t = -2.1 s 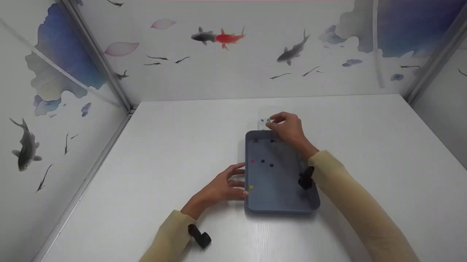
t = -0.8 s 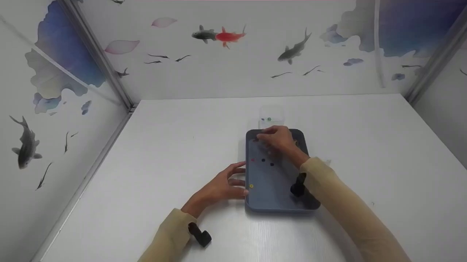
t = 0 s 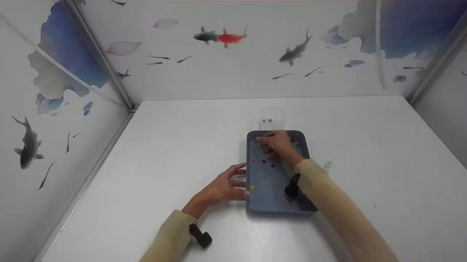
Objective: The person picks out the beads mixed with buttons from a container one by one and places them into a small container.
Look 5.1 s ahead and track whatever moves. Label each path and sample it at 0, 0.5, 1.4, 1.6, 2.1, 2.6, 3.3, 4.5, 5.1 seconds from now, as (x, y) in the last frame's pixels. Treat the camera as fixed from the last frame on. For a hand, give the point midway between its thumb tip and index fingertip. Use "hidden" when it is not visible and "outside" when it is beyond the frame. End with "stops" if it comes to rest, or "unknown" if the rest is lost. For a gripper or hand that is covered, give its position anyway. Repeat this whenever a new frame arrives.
small translucent blue bead: (258, 141) (258, 141) (257, 142) (257, 142) (256, 139) (255, 135) (261, 126) (275, 117) (278, 118)
right hand: (263, 140) (261, 142) (261, 144) (261, 144) (260, 141) (261, 136) (265, 127) (279, 117) (282, 118)

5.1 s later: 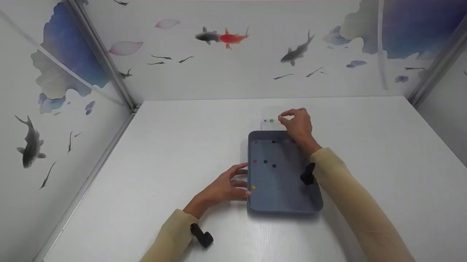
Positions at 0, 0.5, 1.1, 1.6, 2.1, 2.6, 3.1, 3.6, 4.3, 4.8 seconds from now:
small translucent blue bead: (279, 118) (281, 119) (275, 129) hidden hidden hidden hidden hidden hidden hidden
right hand: (284, 119) (285, 119) (286, 119) (286, 121) (284, 126) (284, 132) (284, 137) (281, 140) (279, 141) (279, 143)

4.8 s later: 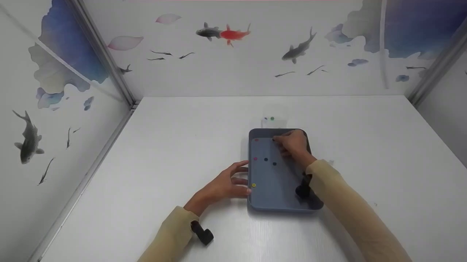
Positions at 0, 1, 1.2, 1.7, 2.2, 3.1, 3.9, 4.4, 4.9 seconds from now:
small clear bead: (277, 139) (276, 139) (276, 137) (275, 133) (275, 128) (278, 119) hidden hidden hidden
right hand: (279, 141) (280, 140) (280, 139) (280, 135) (280, 129) (282, 120) (290, 112) (289, 113) (289, 115)

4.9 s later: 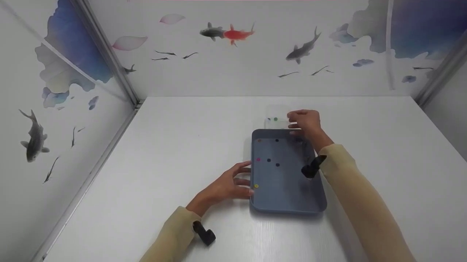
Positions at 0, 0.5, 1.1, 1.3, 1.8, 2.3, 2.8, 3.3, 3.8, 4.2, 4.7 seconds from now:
right hand: (292, 116) (293, 115) (301, 116) (304, 118) (314, 126) (319, 137) (322, 150) (319, 160) (316, 164) stops

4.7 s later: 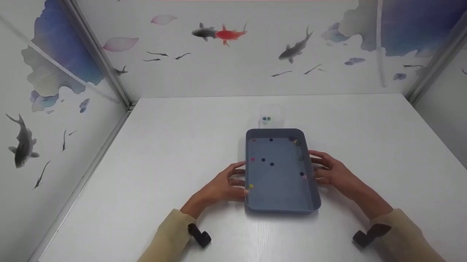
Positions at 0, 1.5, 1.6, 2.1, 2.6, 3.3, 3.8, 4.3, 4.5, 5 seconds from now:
left hand: (251, 177) (257, 162) (259, 160) (271, 151) (274, 143) (285, 136) (290, 138) (292, 139) stops

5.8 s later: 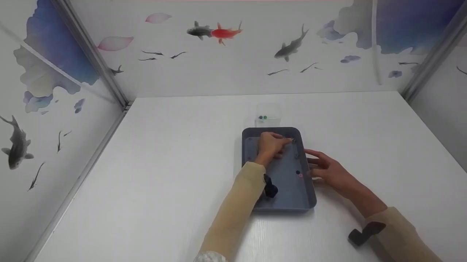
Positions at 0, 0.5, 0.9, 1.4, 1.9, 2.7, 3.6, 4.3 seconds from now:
small dark purple bead: hidden hidden (290, 139) (290, 138) (289, 138) (290, 135) (285, 127) (274, 119)
left hand: (290, 141) (291, 139) (291, 140) (291, 140) (290, 141) (290, 140) (286, 129) (276, 122)

